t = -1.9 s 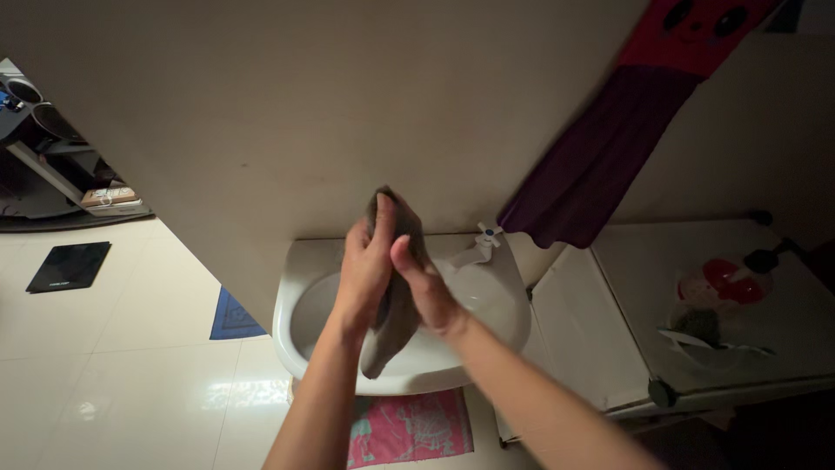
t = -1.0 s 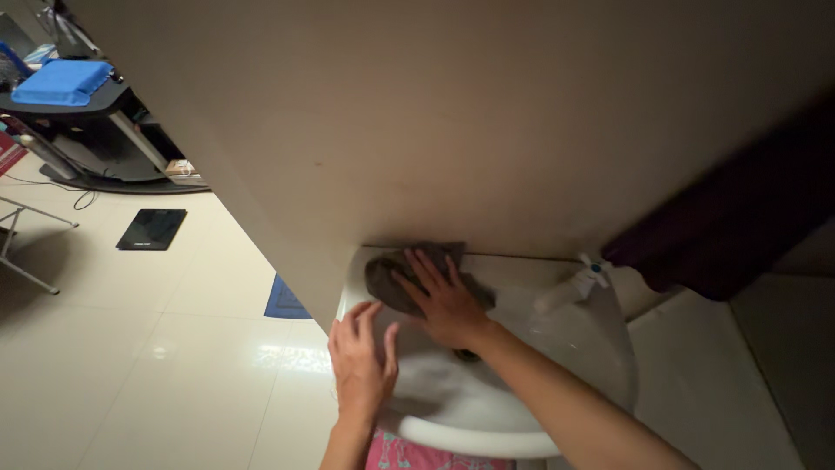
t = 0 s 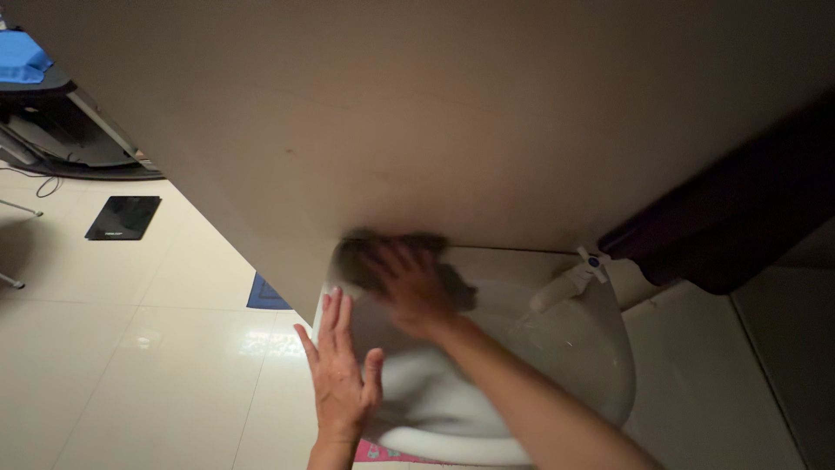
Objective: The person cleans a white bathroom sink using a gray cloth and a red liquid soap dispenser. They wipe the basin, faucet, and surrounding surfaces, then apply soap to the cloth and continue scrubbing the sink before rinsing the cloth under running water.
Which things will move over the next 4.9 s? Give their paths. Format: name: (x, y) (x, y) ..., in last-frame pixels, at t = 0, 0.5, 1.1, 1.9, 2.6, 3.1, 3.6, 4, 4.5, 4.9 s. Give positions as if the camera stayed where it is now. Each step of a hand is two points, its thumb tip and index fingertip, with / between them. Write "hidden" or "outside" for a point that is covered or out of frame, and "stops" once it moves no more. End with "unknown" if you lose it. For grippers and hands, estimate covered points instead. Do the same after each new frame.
gray cloth: (395, 265) (352, 367) (379, 418) (442, 453) (541, 448) (435, 458) (438, 458) (583, 441) (667, 431) (637, 403)
left hand: (381, 343)/(343, 296) (294, 324)/(317, 301) (325, 377)/(345, 360) outside/(423, 413) outside/(533, 418) outside/(433, 417) outside/(427, 419) outside/(576, 426) (676, 456)/(652, 397) (642, 411)/(549, 317)
right hand: (370, 296)/(363, 254) (309, 413)/(300, 368) (338, 456)/(335, 405) outside/(434, 430) (576, 469)/(546, 432) outside/(444, 431) outside/(441, 442) outside/(587, 440) (757, 446)/(708, 390) (590, 287)/(613, 266)

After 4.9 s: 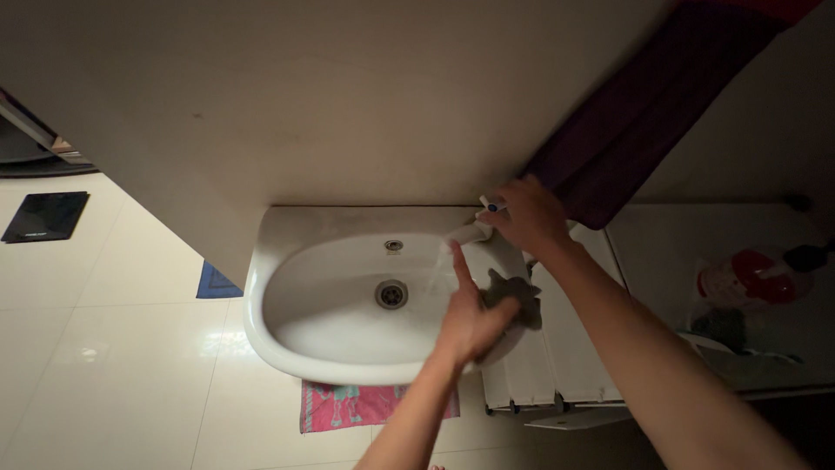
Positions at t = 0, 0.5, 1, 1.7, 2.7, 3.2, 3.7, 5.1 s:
gray cloth: (510, 300) (501, 289) (510, 266) (504, 238) (459, 233) (469, 241) (476, 290) (468, 284)
left hand: (511, 304)/(444, 245) (505, 272)/(436, 232) (507, 267)/(471, 237) (468, 258)/(462, 227) (430, 232)/(434, 219) (430, 230)/(432, 220) (451, 237)/(456, 229) (456, 244)/(463, 246)
right hand: (478, 218)/(496, 199) (471, 203)/(489, 191) (542, 247)/(547, 243) (500, 246)/(499, 213) (461, 270)/(450, 229) (481, 260)/(478, 216) (489, 270)/(484, 265) (488, 266)/(469, 261)

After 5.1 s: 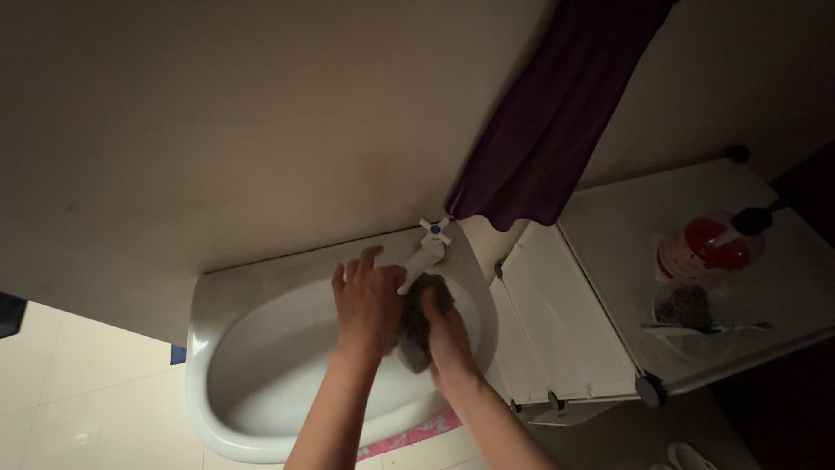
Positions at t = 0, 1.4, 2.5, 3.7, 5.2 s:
gray cloth: (421, 317) (446, 215) (450, 297) (400, 229) (403, 237)
left hand: (393, 283)/(402, 283) (410, 281)/(415, 275) (408, 280)/(413, 274) (412, 239)/(418, 226) (427, 234)/(423, 217)
right hand: (436, 295)/(420, 291) (443, 194)/(437, 199) (458, 275)/(463, 273) (426, 232)/(425, 218) (427, 233)/(425, 211)

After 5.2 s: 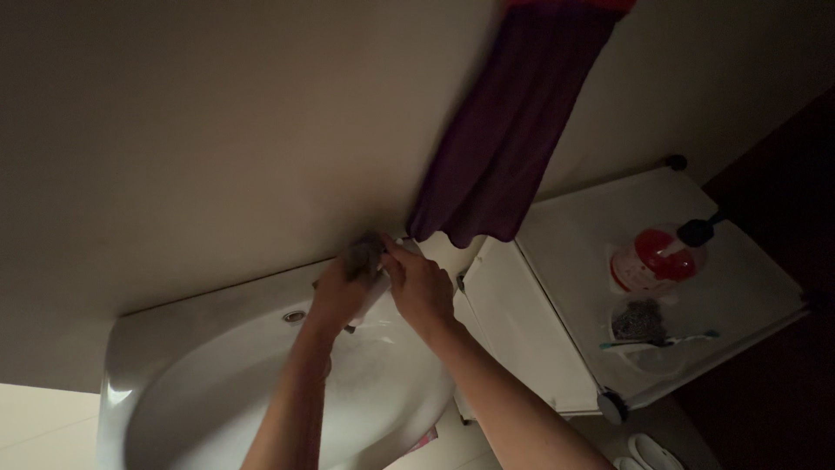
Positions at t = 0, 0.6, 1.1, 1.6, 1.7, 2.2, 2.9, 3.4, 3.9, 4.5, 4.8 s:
gray cloth: (359, 264) (377, 299) (319, 325) (355, 308) (348, 314) (416, 328) (424, 312) (405, 390) (332, 425) (382, 352) (297, 411)
left hand: (384, 260)/(380, 241) (385, 289)/(382, 264) (324, 295)/(315, 295) (380, 295)/(349, 301) (366, 299)/(336, 302) (341, 318)/(388, 311) (235, 374)/(224, 353) (180, 419)/(172, 392) (133, 428)/(155, 393) (123, 429)/(149, 387) (126, 425)/(146, 383)
right hand: (384, 258)/(382, 235) (389, 255)/(385, 236) (390, 252)/(390, 234) (387, 255)/(387, 238) (389, 256)/(389, 239) (415, 341)/(424, 301) (434, 326)/(423, 299) (431, 405)/(403, 385) (312, 452)/(319, 439) (379, 375)/(397, 374) (306, 439)/(290, 407)

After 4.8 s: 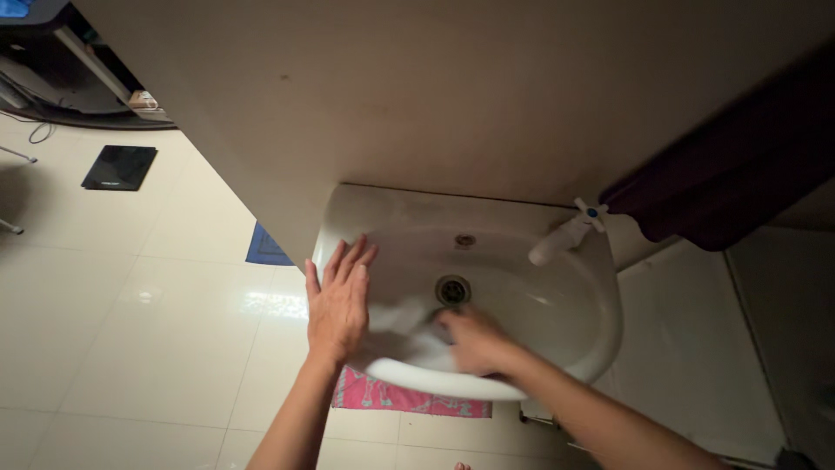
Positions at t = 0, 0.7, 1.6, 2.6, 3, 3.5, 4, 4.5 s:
gray cloth: (450, 328) (384, 330) (548, 329) (426, 261) (498, 264) (426, 250) (496, 332) (392, 335)
right hand: (454, 354)/(442, 321) (371, 310)/(361, 279) (546, 346)/(533, 349) (422, 306)/(411, 297) (493, 287)/(483, 277) (429, 283)/(412, 274) (522, 362)/(497, 340) (403, 345)/(385, 321)

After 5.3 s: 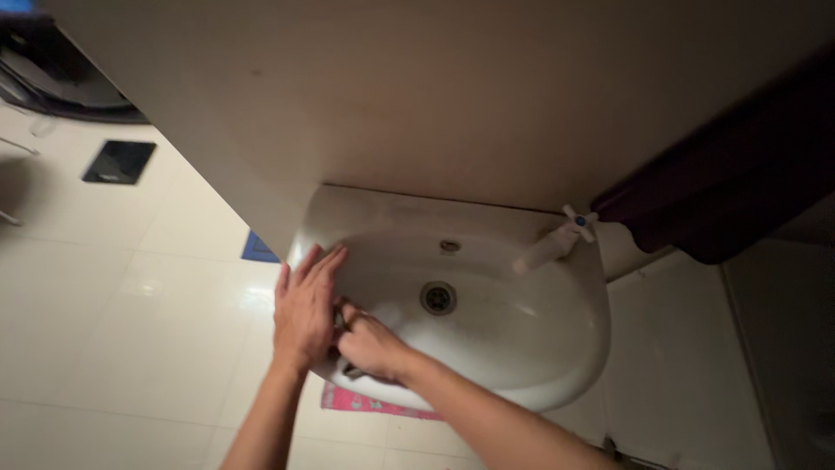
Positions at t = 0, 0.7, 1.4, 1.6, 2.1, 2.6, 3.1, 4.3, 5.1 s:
gray cloth: (347, 342) (552, 356) (450, 298) (425, 283) (345, 209) (306, 236) (328, 273) (433, 362) (462, 384)
left hand: (330, 280)/(334, 247) (479, 342)/(459, 289) (433, 301)/(404, 298) (418, 326)/(414, 298) (299, 295)/(301, 275) (272, 284)/(273, 264) (263, 281)/(263, 259) (396, 380)/(398, 330) (420, 422)/(439, 382)
right hand: (334, 332)/(326, 312) (572, 321)/(535, 324) (504, 268)/(502, 253) (459, 275)/(432, 270) (310, 227)/(313, 179) (262, 266)/(269, 226) (248, 297)/(263, 241) (410, 423)/(421, 368) (563, 312)/(558, 303)

